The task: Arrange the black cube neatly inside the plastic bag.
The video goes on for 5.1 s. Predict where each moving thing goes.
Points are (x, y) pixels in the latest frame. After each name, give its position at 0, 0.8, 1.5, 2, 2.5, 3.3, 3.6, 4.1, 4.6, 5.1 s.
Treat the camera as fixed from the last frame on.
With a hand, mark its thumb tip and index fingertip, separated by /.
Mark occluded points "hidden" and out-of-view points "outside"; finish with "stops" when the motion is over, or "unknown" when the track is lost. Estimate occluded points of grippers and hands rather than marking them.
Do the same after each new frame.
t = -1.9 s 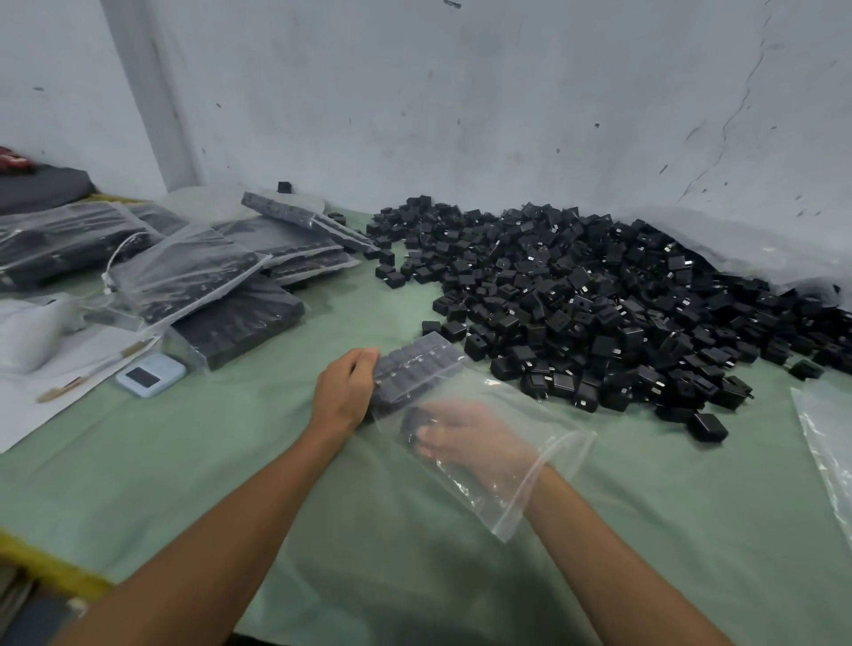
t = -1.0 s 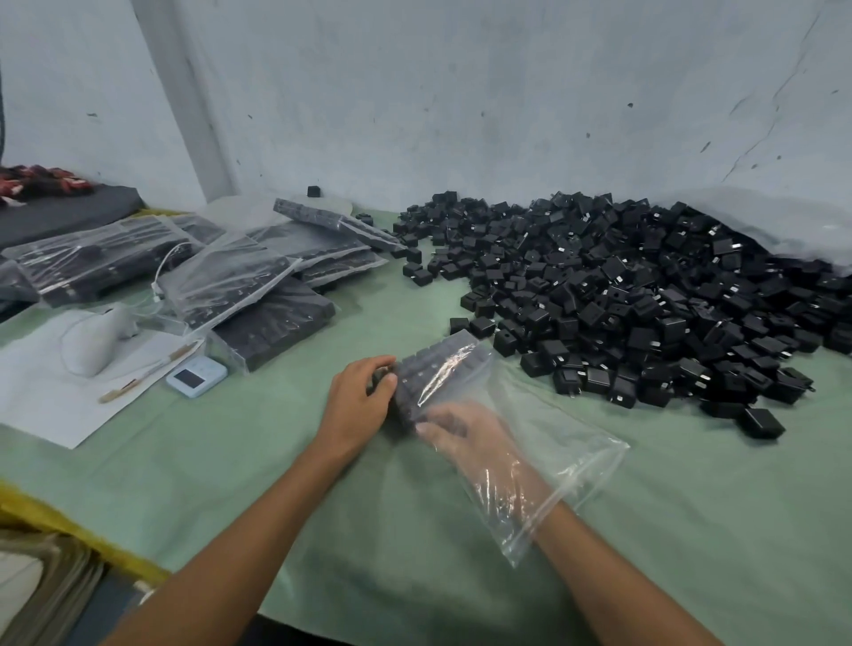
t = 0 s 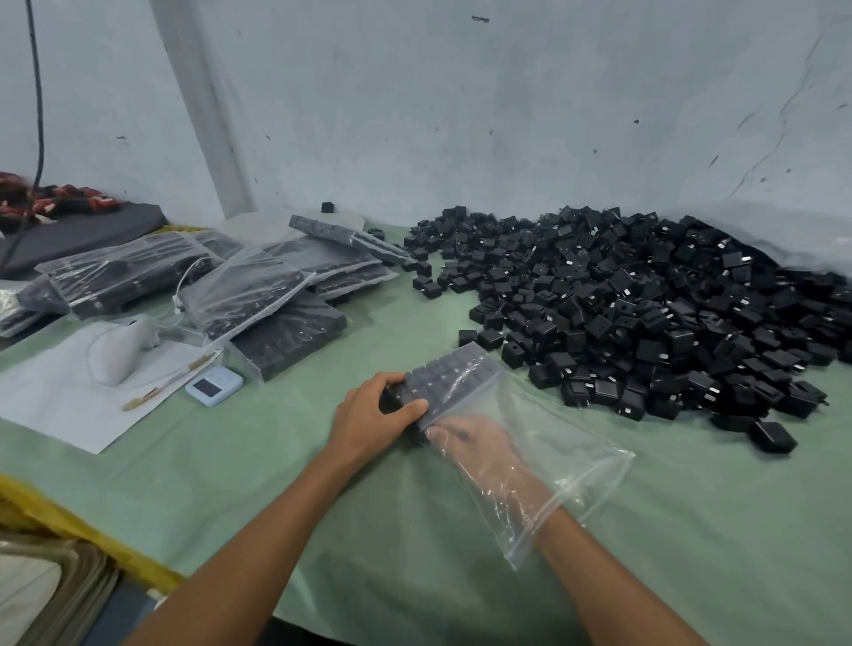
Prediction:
clear plastic zip bag: (498, 442) (500, 444) (504, 452) (500, 451) (503, 439) (501, 445) (500, 445) (503, 418) (505, 413) (500, 422)
black cube charger: hidden hidden (649, 390) (643, 532) (474, 434) (451, 424) (450, 424) (451, 403) hidden hidden
left hand: (423, 402)/(405, 378) (421, 405)/(405, 377) (421, 406)/(406, 378) (423, 405)/(406, 378) (424, 406)/(406, 379) (424, 402)/(405, 377) (433, 393)/(404, 371) (438, 379)/(406, 359) stops
right hand: (430, 432)/(421, 434) (533, 516)/(503, 498) (648, 415)/(637, 387) (645, 550)/(623, 508) (475, 440)/(463, 419) (444, 426)/(435, 422) (441, 427)/(433, 421) (447, 411)/(439, 402) (497, 461)/(484, 437) (611, 404)/(602, 379)

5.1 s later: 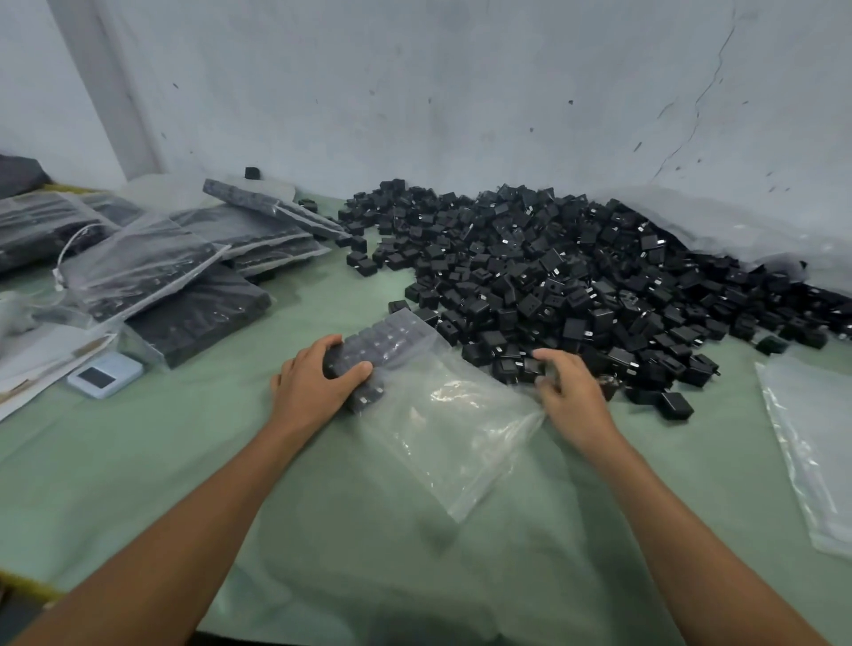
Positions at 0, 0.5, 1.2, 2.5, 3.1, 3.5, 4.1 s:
black cube charger: (550, 373) (551, 372) (457, 420) (394, 381) hidden hidden hidden
black cube charger: hidden hidden hidden hidden (603, 389) (614, 400) (438, 401)
left hand: (367, 364)/(340, 342) (369, 363)/(341, 341) (370, 362)/(341, 338) (375, 373)/(388, 372) stops
right hand: (538, 381)/(531, 357) (546, 368)/(543, 352) (462, 430)/(454, 415) (399, 389)/(393, 373) (601, 391)/(586, 381) (595, 403)/(604, 384) (442, 402)/(431, 386)

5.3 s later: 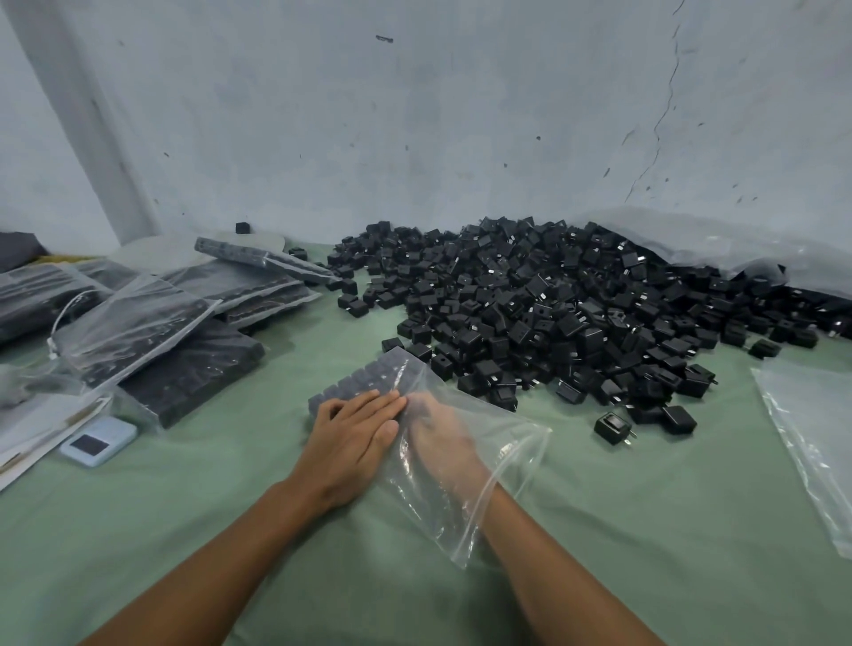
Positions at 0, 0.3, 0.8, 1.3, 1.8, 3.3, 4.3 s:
black cube charger: (612, 428) (612, 428) (607, 433) (531, 520) (427, 404) (422, 402) hidden
left hand: (388, 417)/(403, 393) (386, 418)/(401, 395) (389, 420)/(402, 396) (390, 421)/(402, 395) (390, 422)/(402, 393) (408, 404)/(413, 390) (408, 406)/(416, 392)
right hand: (414, 412)/(404, 412) (483, 496)/(455, 490) (604, 445)/(609, 413) (525, 546)/(514, 501) (433, 408)/(427, 398) (432, 402)/(429, 389) (505, 373)/(484, 356)

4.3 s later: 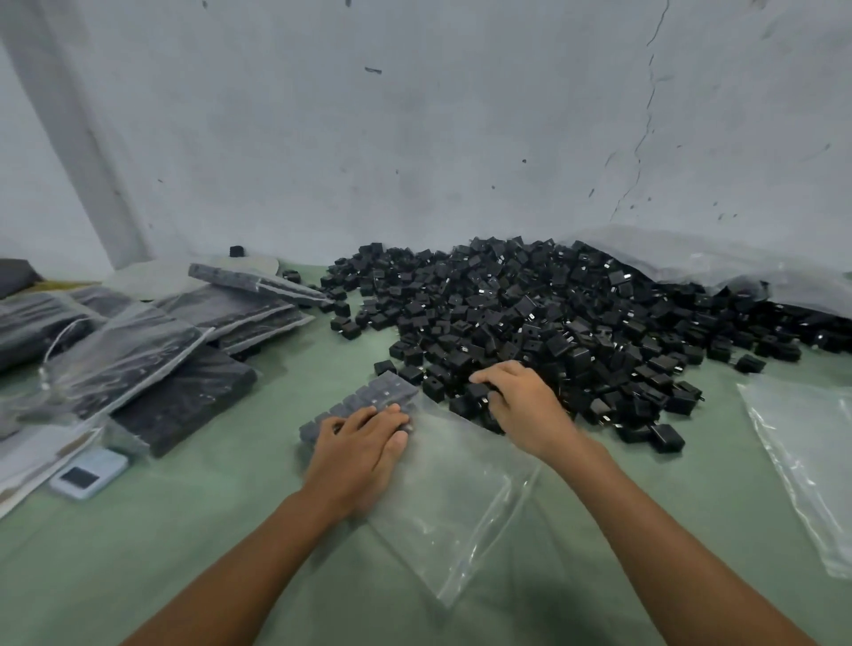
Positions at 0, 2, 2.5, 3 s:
black cube charger: (478, 393) (426, 425) (415, 422) (418, 423)
left hand: (399, 430)/(406, 415) (402, 420)/(406, 419) (404, 422)/(414, 400) (404, 424)/(418, 397)
right hand: (493, 395)/(473, 378) (413, 419)/(402, 414) (368, 412)/(375, 410) (422, 430)/(431, 405)

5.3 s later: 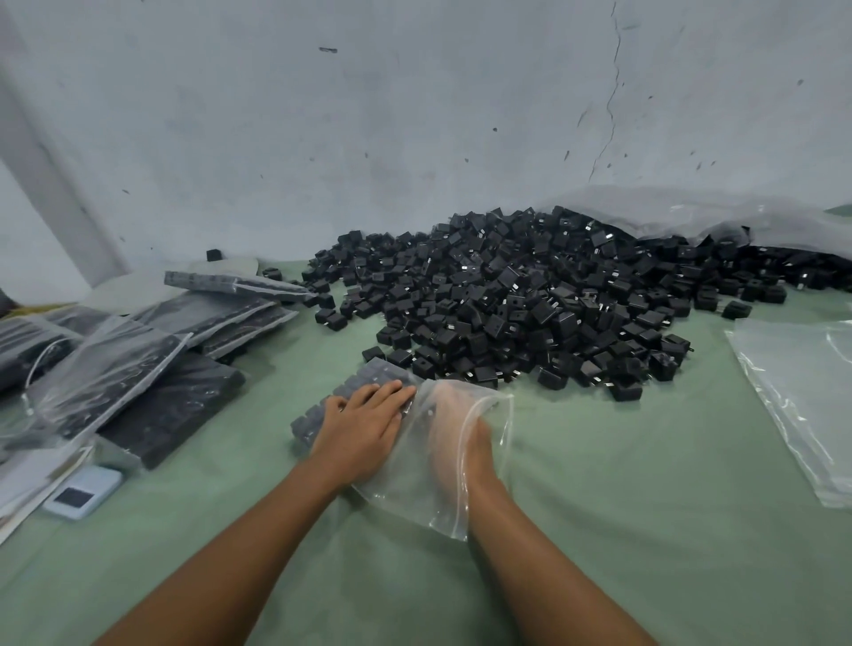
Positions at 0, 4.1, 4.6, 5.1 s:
left hand: (400, 406)/(411, 379) (373, 435)/(337, 398) (371, 433)/(332, 402) (367, 423)/(333, 393)
right hand: (454, 383)/(455, 374) (417, 438)/(417, 420) (411, 442)/(401, 410) (535, 412)/(516, 416)

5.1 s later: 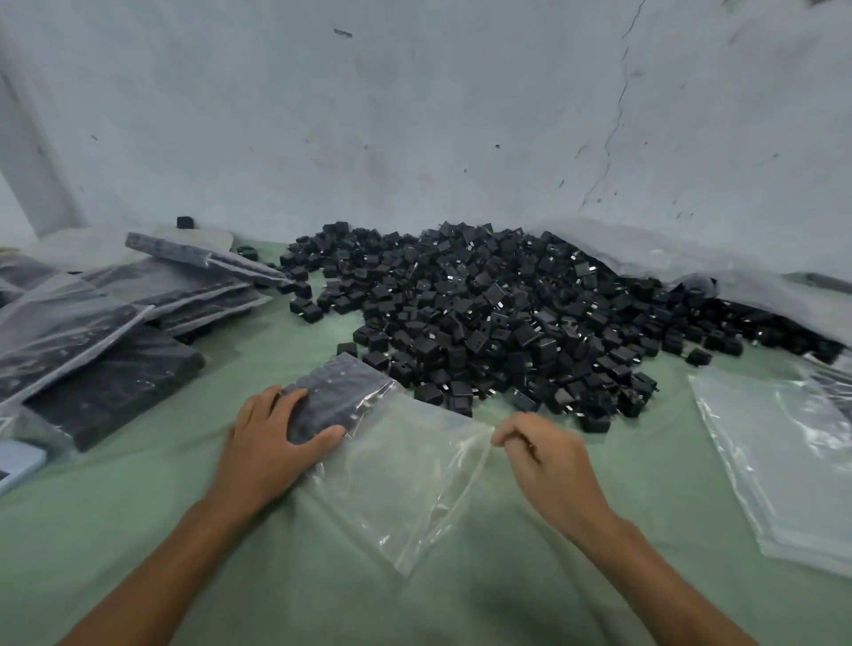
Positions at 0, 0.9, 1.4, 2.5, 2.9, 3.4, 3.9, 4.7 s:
black cube charger: hidden (492, 520) (394, 460) (336, 455) (328, 462) (325, 460) (320, 462) (323, 469)
left hand: (336, 429)/(303, 391) (306, 409)/(302, 389) (306, 408)/(303, 388) (304, 408)/(303, 389) (307, 408)/(303, 388) (304, 409)/(302, 388) (306, 410)/(301, 387) (326, 442)/(310, 391)
right hand: (511, 437)/(492, 440) (496, 519)/(477, 504) (396, 475)/(387, 462) (311, 465)/(326, 459) (332, 473)/(332, 455) (334, 474)/(343, 456) (337, 476)/(330, 461) (350, 495)/(339, 468)

